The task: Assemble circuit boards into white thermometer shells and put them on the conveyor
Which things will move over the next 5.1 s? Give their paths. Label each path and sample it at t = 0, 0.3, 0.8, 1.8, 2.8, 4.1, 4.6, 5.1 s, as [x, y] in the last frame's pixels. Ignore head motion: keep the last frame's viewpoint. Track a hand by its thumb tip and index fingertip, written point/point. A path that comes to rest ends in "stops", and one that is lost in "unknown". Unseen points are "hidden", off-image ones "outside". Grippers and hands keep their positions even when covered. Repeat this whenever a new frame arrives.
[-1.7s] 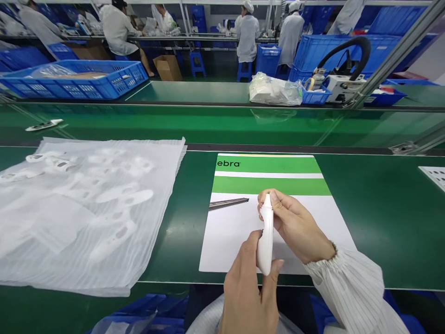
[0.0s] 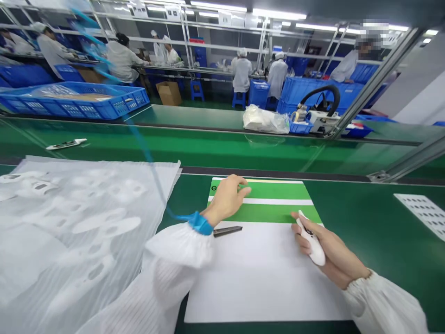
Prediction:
white assembled thermometer: [311, 240] [320, 192] [280, 149] [284, 155] [284, 155] hidden hidden hidden
left hand: [253, 195]/[252, 192] [233, 180]/[235, 180] [233, 181]/[235, 182] [235, 181]/[237, 182] [235, 183]/[236, 186] [235, 184]/[236, 186] [235, 185]/[237, 187] [223, 172]/[224, 174]
right hand: [298, 214]/[293, 212] [310, 183]/[308, 182] [280, 152]/[284, 147] [256, 206]/[255, 191] [255, 206]/[254, 194] [256, 209]/[254, 194] unknown

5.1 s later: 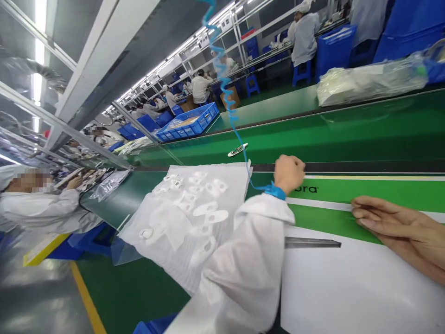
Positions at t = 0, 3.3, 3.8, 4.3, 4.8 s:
white thermometer shell with circuit board: [238, 150] [358, 271] [353, 267] [353, 269] [350, 255]
white thermometer back cover: hidden [269, 199] [390, 280] [394, 283] [384, 278]
left hand: [301, 166]/[302, 168] [274, 208]/[267, 209] [393, 302]/[394, 283] [400, 302]/[404, 281] [374, 286]/[376, 262]
right hand: [363, 216]/[353, 200] [426, 313]/[405, 281] [427, 305]/[408, 281] [434, 303]/[411, 281] [426, 302]/[410, 275]

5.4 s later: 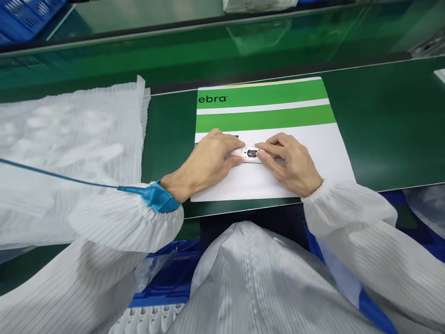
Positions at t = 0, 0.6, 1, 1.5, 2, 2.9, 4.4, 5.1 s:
white thermometer shell with circuit board: [250, 155] [254, 155] [252, 149] [256, 145] [267, 153] [265, 153] [269, 153] [265, 157]
white thermometer back cover: [249, 153] [254, 153] [251, 147] [255, 142] [266, 152] [265, 152] hidden [264, 155]
left hand: [245, 157]/[248, 145] [266, 160]/[263, 144] [253, 157]/[259, 142] [257, 148]/[258, 138] [271, 162]/[271, 144] [278, 161]/[269, 153] [280, 126]/[275, 127] [273, 118]/[269, 134]
right hand: [259, 153]/[254, 145] [258, 154]/[254, 146] [267, 147]/[256, 142] [276, 143]/[266, 139] [272, 153]/[265, 145] [269, 155]/[268, 142] [269, 156]/[267, 149] [277, 163]/[268, 147]

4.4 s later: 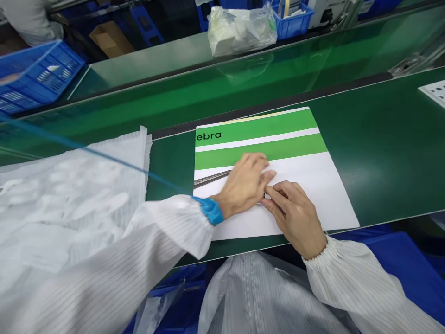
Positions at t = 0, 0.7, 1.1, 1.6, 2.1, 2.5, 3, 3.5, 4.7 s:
white thermometer shell with circuit board: [264, 195] [260, 199] [256, 192] [257, 191] [259, 196] [245, 188] [256, 196] [252, 202] [272, 198]
white thermometer back cover: hidden [260, 196] [256, 188] [256, 187] [258, 194] [257, 194] [256, 193] [251, 198] hidden
left hand: [270, 171]/[267, 167] [263, 163]/[262, 174] [245, 198]/[250, 184] [241, 196]/[248, 184] [251, 205]/[254, 189] [254, 204]/[253, 191] [257, 203]/[251, 191] [244, 208]/[252, 201] [262, 207]/[262, 204]
right hand: [264, 198]/[262, 189] [273, 202]/[263, 188] [277, 186]/[267, 182] [278, 185]/[268, 181] [271, 190]/[267, 181] [240, 166]/[250, 179] [247, 166]/[248, 177] [267, 201]/[257, 188] [303, 179]/[280, 183]

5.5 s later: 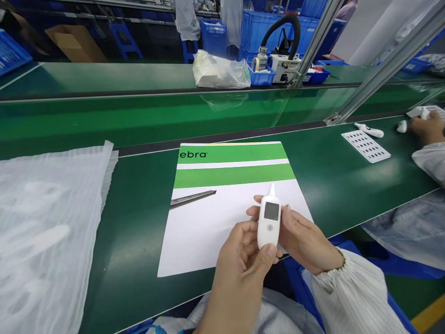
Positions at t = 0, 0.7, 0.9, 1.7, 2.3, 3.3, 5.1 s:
white thermometer shell with circuit board: [269, 220] [302, 202] [299, 203] [260, 228] [252, 225] [234, 210] hidden
white thermometer back cover: hidden [302, 202] [298, 203] [260, 226] [251, 224] [234, 211] hidden
left hand: [279, 239]/[274, 230] [210, 202]/[205, 193] [217, 203]/[211, 194] [257, 227]/[256, 213] [252, 219]/[251, 219] [242, 181]/[240, 192] [191, 167]/[193, 164]
right hand: [284, 203]/[258, 200] [296, 213]/[296, 190] [294, 214]/[294, 191] [274, 234]/[267, 216] [264, 242]/[262, 221] [238, 217]/[235, 204] unknown

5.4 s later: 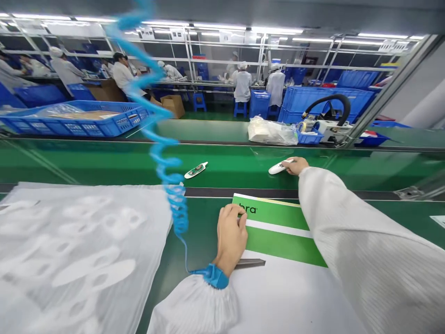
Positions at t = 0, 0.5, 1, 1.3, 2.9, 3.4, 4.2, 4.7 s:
white thermometer shell with circuit board: [281, 167] [259, 160] [283, 169] stops
white thermometer shell with circuit board: [196, 171] [196, 171] [221, 172] [237, 177] hidden [267, 320] [256, 324] [258, 331]
white thermometer back cover: hidden hidden hidden hidden hidden outside [212, 262] [219, 256]
left hand: [240, 216]/[246, 218] [241, 218]/[246, 219] [221, 176]/[217, 172] [231, 179]/[229, 181] outside unknown
right hand: [283, 162]/[286, 162] [255, 165]/[258, 160] [298, 259]/[288, 233] [311, 316]/[292, 284] unknown

